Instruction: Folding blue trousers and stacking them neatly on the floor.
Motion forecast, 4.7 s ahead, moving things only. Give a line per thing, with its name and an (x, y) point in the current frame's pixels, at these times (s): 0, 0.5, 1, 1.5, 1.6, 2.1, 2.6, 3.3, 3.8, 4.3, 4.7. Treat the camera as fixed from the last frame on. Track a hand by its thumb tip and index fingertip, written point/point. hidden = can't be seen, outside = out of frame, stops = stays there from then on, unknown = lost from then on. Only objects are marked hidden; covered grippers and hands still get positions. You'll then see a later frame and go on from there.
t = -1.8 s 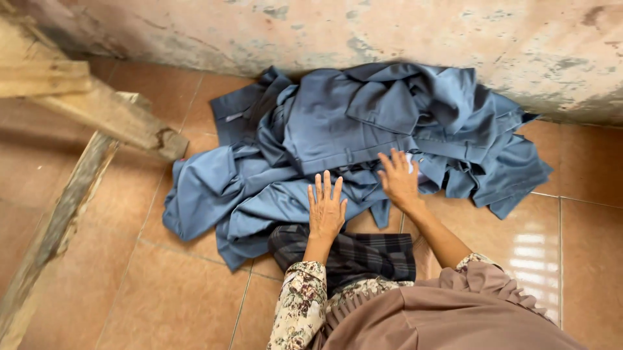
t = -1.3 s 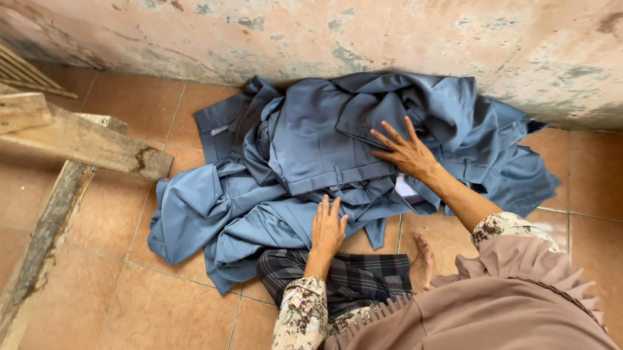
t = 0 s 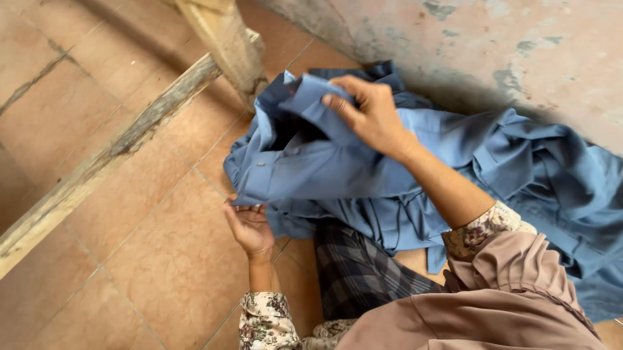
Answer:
blue trousers: (409, 156) (369, 162) (341, 181) (332, 204) (310, 215) (234, 247) (230, 245) (228, 239) (233, 233) (229, 229) (239, 233)
left hand: (225, 207)/(237, 193) (247, 228)/(242, 237) (197, 257)/(223, 258) (195, 260)/(188, 278) (168, 282)/(167, 298) (181, 325)/outside (247, 285)/(245, 277) (229, 277)/(226, 272) (238, 282)/(237, 265) (210, 275)/(210, 260) (235, 284)/(237, 269)
right hand: (327, 100)/(326, 88) (245, 175)/(244, 168) (244, 267)/(233, 248) (265, 261)/(246, 252) (268, 262)/(250, 255) (265, 273)/(249, 268) (316, 182)/(306, 163) (375, 185)/(376, 173) (361, 183)/(371, 182) (335, 140)/(338, 125) (375, 164)/(376, 162)

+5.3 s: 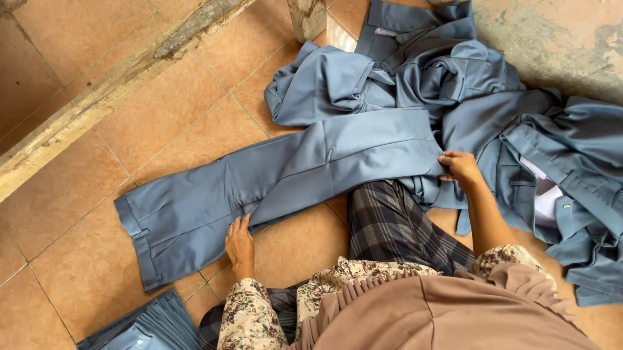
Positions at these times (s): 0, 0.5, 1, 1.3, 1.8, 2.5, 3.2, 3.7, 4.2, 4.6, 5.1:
blue trousers: (277, 180) (270, 182) (286, 200) (277, 206) (260, 207) (239, 225) (252, 225) (253, 227) (230, 261) (210, 254) (259, 215)
left hand: (243, 228)/(248, 213) (246, 241)/(245, 223) (347, 219)/(321, 187) (381, 210)/(367, 182) (368, 234)/(363, 224) (328, 233)/(306, 226) (224, 279)/(210, 281) (233, 276)/(210, 282) (202, 304)/(203, 304) (187, 243)/(177, 224) (229, 278)/(228, 271)
right hand: (441, 154)/(443, 153) (419, 145)/(427, 146) (438, 100)/(441, 89) (339, 125)/(343, 109) (307, 186)/(301, 175) (248, 209)/(245, 176) (302, 254)/(293, 234) (306, 265)/(293, 236) (306, 265)/(282, 245) (287, 276)/(287, 262) (318, 246)/(325, 238)

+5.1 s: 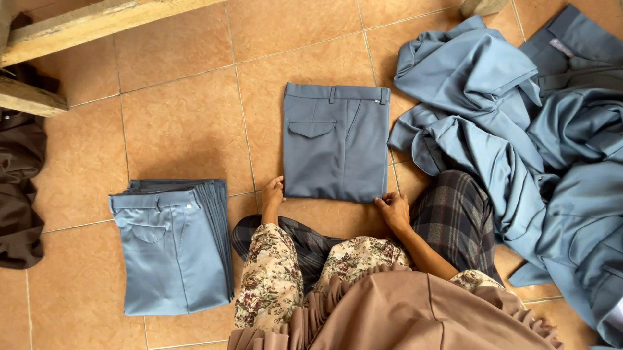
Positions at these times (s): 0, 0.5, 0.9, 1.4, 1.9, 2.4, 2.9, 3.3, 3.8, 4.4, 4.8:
blue trousers: (336, 144) (339, 144) (335, 147) (326, 153) (332, 158) (315, 184) (198, 210) (154, 252) (169, 251) (162, 251) (162, 251)
left hand: (280, 183)/(282, 177) (288, 188)/(286, 186) (282, 188)/(281, 188) (263, 185)/(258, 192) (332, 201)/(323, 202) (314, 214)/(289, 205) (165, 274)/(146, 260) (166, 311)/(146, 323) (192, 302)/(169, 318) (154, 287)/(125, 293) (187, 216)/(158, 214)
right hand: (375, 199)/(383, 197) (386, 197)/(387, 198) (384, 200)/(383, 200) (366, 204)/(373, 202) (359, 220)/(363, 217) (372, 159)/(377, 165) (252, 152)/(249, 133) (186, 210)/(195, 187) (203, 205)/(209, 186) (172, 246)/(145, 237) (220, 190)/(204, 171)

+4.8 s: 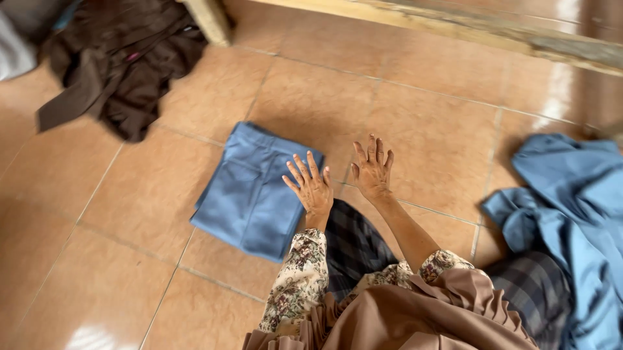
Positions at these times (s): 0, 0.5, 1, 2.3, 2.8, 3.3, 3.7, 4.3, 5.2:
blue trousers: hidden outside outside outside outside outside outside outside (614, 290)
left hand: (327, 167)/(308, 153) (467, 179)/(459, 157) (608, 286)/outside outside/(611, 240) (598, 319)/(603, 312) (599, 226)/(597, 214) (524, 216)/(498, 208) (478, 217)/(479, 220) (425, 132)/(428, 140)
right hand: (353, 164)/(356, 142) (485, 186)/(503, 169) (612, 294)/outside outside outside outside (551, 245)/(574, 234) (531, 247)/(542, 238) (499, 247)/(514, 229)

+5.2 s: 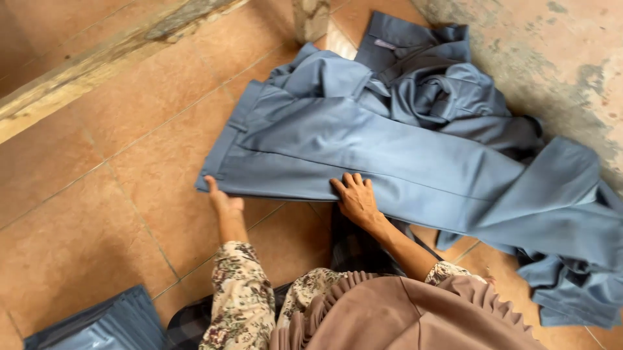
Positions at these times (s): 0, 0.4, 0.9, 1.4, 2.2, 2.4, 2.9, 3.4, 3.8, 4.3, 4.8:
blue trousers: (409, 170) (307, 185) (284, 191) (288, 190) (300, 177) (302, 176) (293, 186) (275, 195) (238, 201) (232, 206) (234, 222)
left hand: (204, 177)/(218, 173) (107, 258)/(128, 264) (237, 239)/(256, 245) (298, 229)/(299, 234) (309, 212)/(311, 207) (298, 209)/(302, 200) (338, 222)/(339, 190) (356, 222)/(351, 197) (360, 230)/(355, 213) (284, 250)/(249, 227) (328, 244)/(314, 239)
right hand: (338, 202)/(332, 181) (292, 225)/(276, 216) (259, 233)/(253, 223) (351, 162)/(355, 145) (461, 189)/(464, 191) (476, 181)/(478, 184) (449, 174)/(462, 170) (376, 94)/(371, 69) (277, 176)/(274, 160) (320, 176)/(330, 156) (225, 198)/(231, 167)

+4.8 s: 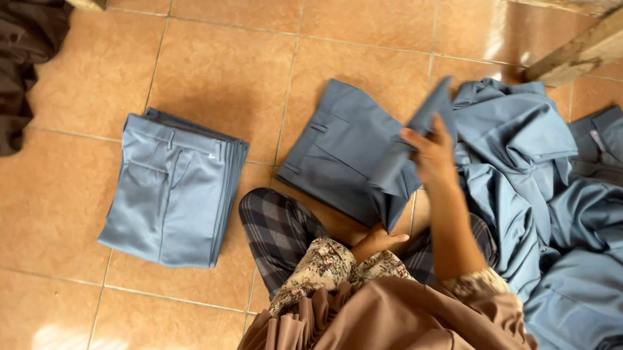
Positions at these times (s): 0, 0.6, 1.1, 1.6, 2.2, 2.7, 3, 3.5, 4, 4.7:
blue trousers: (365, 156) (348, 162) (367, 165) (334, 143) (364, 157) (362, 160) (357, 183) (343, 174) (119, 187) (159, 210)
left hand: (409, 237)/(391, 223) (307, 182)/(305, 176) (322, 186)/(303, 182) (364, 146)/(343, 131) (352, 202)/(338, 213) (356, 203)/(338, 202) (355, 222)/(336, 218) (298, 208)/(298, 193) (140, 260)/(112, 252) (166, 265)/(134, 280)
right hand: (404, 135)/(425, 116) (347, 221)/(355, 194) (367, 229)/(383, 197) (359, 209)/(354, 209) (384, 203)/(377, 206) (388, 195)/(384, 199) (413, 179)/(411, 182) (410, 129)/(412, 122) (196, 118)/(219, 101) (218, 168)/(228, 142)

